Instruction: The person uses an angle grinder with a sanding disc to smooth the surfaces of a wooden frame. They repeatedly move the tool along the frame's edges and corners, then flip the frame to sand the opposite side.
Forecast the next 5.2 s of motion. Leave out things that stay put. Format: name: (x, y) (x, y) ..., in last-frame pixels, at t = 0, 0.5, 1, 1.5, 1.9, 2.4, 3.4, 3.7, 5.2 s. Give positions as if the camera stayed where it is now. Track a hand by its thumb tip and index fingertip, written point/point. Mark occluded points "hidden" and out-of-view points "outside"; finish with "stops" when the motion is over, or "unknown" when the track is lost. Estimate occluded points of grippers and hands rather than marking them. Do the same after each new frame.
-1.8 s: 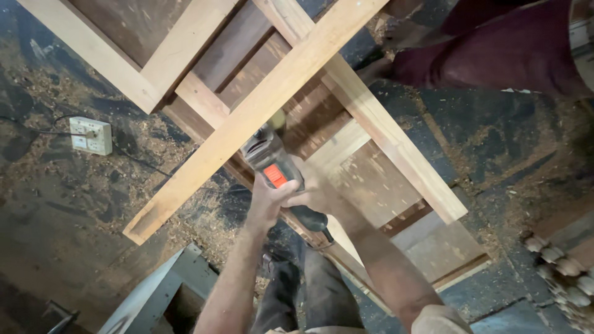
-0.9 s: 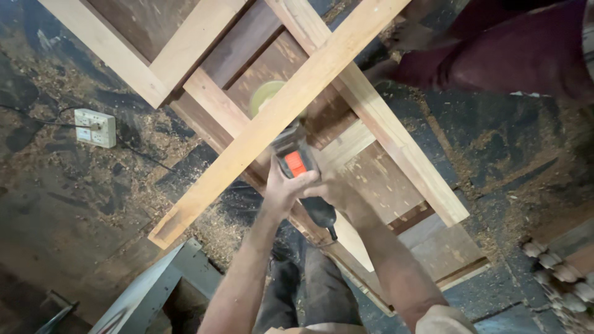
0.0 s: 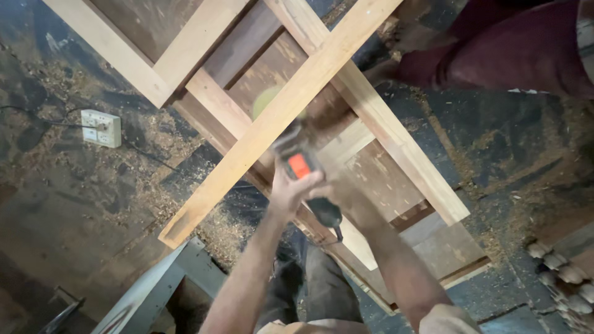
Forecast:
angle grinder with sanding disc: (297, 161) (299, 160) (288, 172) (292, 162) (289, 192) (326, 196) (313, 173) (302, 185) (149, 242)
left hand: (320, 177)/(297, 143) (319, 176)/(295, 142) (319, 175)/(306, 149) (315, 178)/(290, 144) (312, 224)/(303, 197) (323, 238)/(307, 198) (228, 214)/(197, 206) (230, 207)/(198, 199) (201, 320)/(175, 271)
right hand: (309, 199)/(302, 184) (312, 196)/(306, 181) (307, 199)/(300, 176) (299, 193)/(297, 156) (297, 241)/(293, 202) (316, 225)/(315, 201) (314, 184)/(300, 167) (301, 200)/(288, 183) (162, 282)/(135, 239)

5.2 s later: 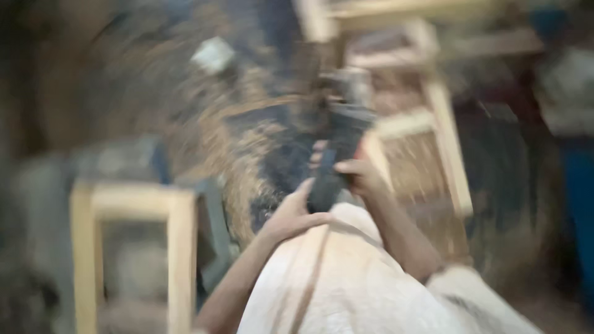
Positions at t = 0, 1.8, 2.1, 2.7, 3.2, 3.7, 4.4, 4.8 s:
angle grinder with sanding disc: (339, 144) (317, 152) (321, 148) (339, 144) (338, 136) (340, 118) (313, 157) (237, 200)
rectangular wooden frame with centre crossbar: (135, 274) (136, 251) (119, 255) (81, 283) (95, 272) (107, 246) (154, 220) (163, 214)
left hand: (333, 218)/(325, 180) (210, 264)/(179, 259) (167, 277)/(138, 261) (104, 279)/(87, 282) (112, 276)/(90, 278) (104, 265)/(66, 290) (194, 262)/(183, 254) (239, 232)/(231, 215)
right hand: (338, 168)/(326, 141) (327, 171)/(310, 153) (337, 174)/(316, 152) (349, 170)/(329, 150) (350, 164)/(335, 145) (356, 129)/(331, 120) (337, 185)/(316, 170) (254, 223)/(238, 195)

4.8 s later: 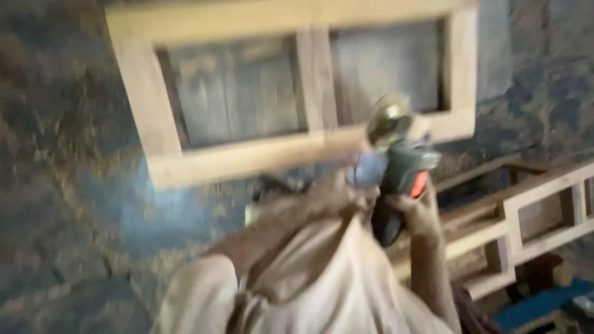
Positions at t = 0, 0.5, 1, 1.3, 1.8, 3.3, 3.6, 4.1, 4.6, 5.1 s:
angle grinder with sanding disc: (401, 172) (317, 91) (319, 102) (317, 97) (313, 89) (331, 92) (336, 102) (331, 95) (314, 101) (336, 161)
left hand: (371, 187)/(360, 163) (338, 108)/(326, 90) (335, 103)/(321, 85) (333, 94)/(323, 77) (330, 101)/(321, 92) (351, 100)/(346, 93) (353, 101)/(346, 92) (352, 93)/(344, 90) (330, 115)/(325, 100) (350, 179)/(346, 166)
right hand: (391, 198)/(400, 168) (315, 137)/(327, 99) (322, 151)/(335, 131) (322, 145)/(333, 123) (320, 142)/(333, 121) (337, 142)/(351, 120) (338, 149)/(351, 125) (337, 148)/(348, 125) (317, 154)/(332, 126) (332, 209)/(345, 179)

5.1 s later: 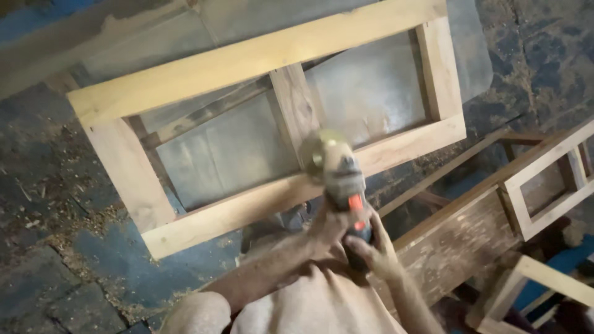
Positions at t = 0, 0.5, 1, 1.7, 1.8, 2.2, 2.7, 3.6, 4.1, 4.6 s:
angle grinder with sanding disc: (345, 190) (354, 165) (429, 237) (492, 284) (498, 287) (504, 273) (509, 242) (506, 227) (494, 231) (486, 226)
rectangular wooden frame with centre crossbar: (297, 116) (297, 116) (297, 116) (288, 67) (292, 68) (306, 93) (274, 85) (280, 80) (296, 76) (290, 86)
left hand: (363, 212)/(357, 195) (375, 186)/(371, 172) (426, 272)/(420, 227) (262, 143)/(263, 114) (262, 148)/(263, 117) (269, 172)/(272, 137) (215, 154)/(222, 116) (222, 148)/(226, 126) (251, 146)/(249, 121) (258, 168)/(267, 148)
right hand: (347, 240)/(356, 204) (358, 214)/(362, 186) (403, 276)/(407, 243) (480, 305)/(474, 273) (483, 304)/(474, 273) (501, 290)/(494, 259) (508, 263)/(497, 230) (496, 249)/(490, 215) (483, 250)/(477, 219) (472, 246)/(463, 214)

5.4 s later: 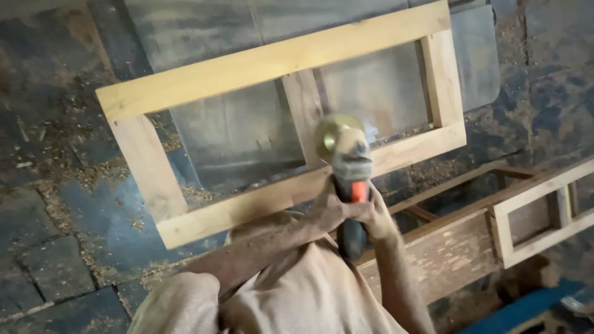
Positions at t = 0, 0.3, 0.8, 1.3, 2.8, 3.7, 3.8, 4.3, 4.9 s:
angle grinder with sanding disc: (350, 176) (322, 141) (330, 146) (324, 130) (335, 164) (346, 202) (343, 193) (325, 126) (332, 150)
left hand: (370, 205)/(361, 178) (341, 156)/(323, 139) (349, 160)/(326, 138) (344, 133)/(315, 111) (358, 179)/(346, 164) (366, 224)/(349, 196) (365, 214)/(346, 188) (346, 135)/(321, 114) (353, 165)/(332, 140)
right hand: (355, 209)/(351, 177) (330, 185)/(329, 155) (344, 202)/(347, 178) (341, 189)/(348, 165) (347, 221)/(355, 197) (346, 259)/(355, 230) (345, 249)/(355, 221) (337, 182)/(344, 160) (340, 208)/(352, 182)

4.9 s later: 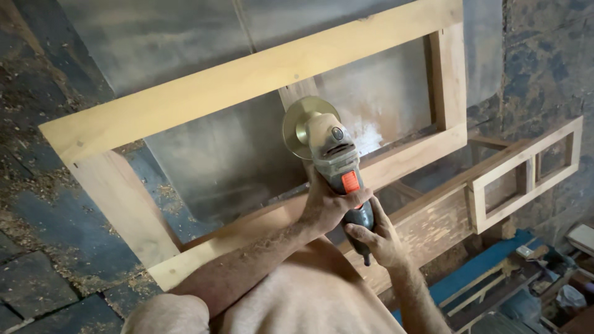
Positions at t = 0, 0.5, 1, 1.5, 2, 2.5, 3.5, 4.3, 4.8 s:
angle grinder with sanding disc: (338, 167) (345, 182) (354, 208) (353, 203) (328, 143) (325, 176) (340, 230) (328, 146) (328, 157)
left hand: (366, 192)/(339, 159) (376, 209)/(359, 185) (382, 237)/(363, 209) (381, 233)/(360, 199) (357, 165)/(324, 135) (354, 200)/(327, 172) (365, 264)/(342, 226) (360, 168)/(332, 138) (360, 181)/(335, 152)
right hand: (349, 228)/(356, 194) (355, 241)/(361, 207) (360, 264)/(367, 229) (357, 259)/(364, 229) (338, 203)/(342, 176) (339, 235)/(345, 200) (345, 287)/(355, 251) (350, 205)/(337, 192) (351, 216)/(339, 198)

